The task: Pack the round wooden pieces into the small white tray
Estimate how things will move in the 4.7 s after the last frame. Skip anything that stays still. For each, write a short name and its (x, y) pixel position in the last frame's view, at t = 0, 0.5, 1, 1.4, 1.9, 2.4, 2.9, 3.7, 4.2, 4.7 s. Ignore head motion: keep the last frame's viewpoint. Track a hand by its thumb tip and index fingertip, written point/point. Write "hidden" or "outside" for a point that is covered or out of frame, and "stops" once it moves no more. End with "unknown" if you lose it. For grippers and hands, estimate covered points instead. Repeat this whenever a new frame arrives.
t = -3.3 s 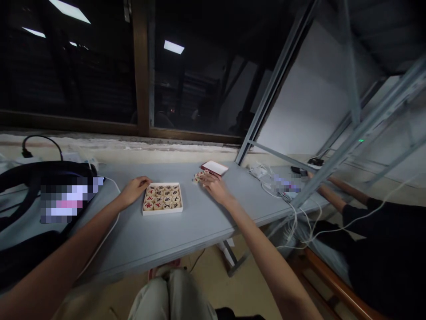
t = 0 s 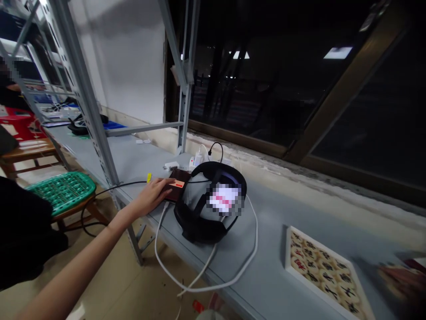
left hand: (171, 190)/(176, 182) (173, 191)/(175, 184) (171, 189)/(173, 179) (171, 191)/(173, 182) (166, 183)/(166, 173) (337, 254)/(330, 245) (296, 219)/(290, 216) (290, 224)/(293, 223) stops

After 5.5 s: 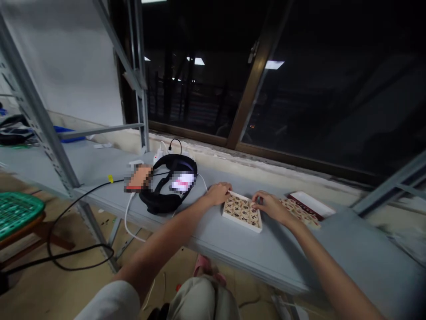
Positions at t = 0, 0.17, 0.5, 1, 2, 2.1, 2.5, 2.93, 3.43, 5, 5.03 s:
round wooden chess piece: (254, 204) (255, 203) (268, 208) hidden hidden hidden hidden hidden hidden hidden hidden
round wooden chess piece: hidden hidden hidden hidden hidden (256, 209) (255, 208) (282, 210) hidden hidden hidden
left hand: (229, 193)/(231, 193) (228, 194)/(230, 193) (228, 181)/(230, 174) (135, 169)/(139, 166) (237, 198)/(240, 192) (233, 196)/(235, 190) (228, 197)/(230, 193) (229, 196)/(230, 193) (229, 197)/(230, 193) (232, 200)/(229, 195) (233, 200)/(230, 194)
right hand: (253, 205)/(253, 204) (252, 203)/(254, 201) (267, 206)/(269, 209) unknown

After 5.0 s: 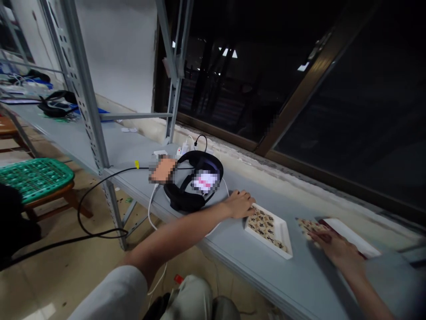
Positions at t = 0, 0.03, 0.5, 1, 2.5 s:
left hand: (257, 211)/(253, 203) (259, 211)/(255, 203) (176, 152)/(179, 147) (159, 158)/(164, 156) (255, 199)/(251, 196)

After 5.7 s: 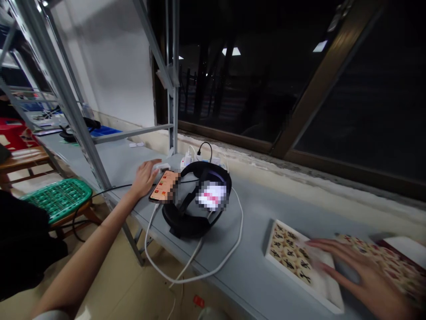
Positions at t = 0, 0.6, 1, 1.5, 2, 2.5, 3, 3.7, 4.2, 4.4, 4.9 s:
round wooden chess piece: hidden hidden (311, 262) (352, 256) hidden hidden hidden hidden hidden hidden hidden
round wooden chess piece: hidden hidden hidden hidden hidden hidden hidden (299, 251) (350, 262) hidden hidden
left hand: (159, 170)/(163, 163) (288, 243)/(285, 238) (277, 225)/(280, 219) (275, 224)/(279, 219) (276, 224)/(280, 221) stops

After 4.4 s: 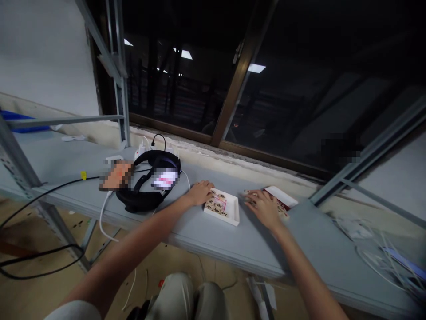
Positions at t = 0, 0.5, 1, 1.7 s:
left hand: (211, 193)/(213, 189) (211, 193)/(212, 190) (175, 191)/(186, 183) (151, 135)/(158, 136)
right hand: (245, 201)/(243, 197) (232, 198)/(229, 196) unknown

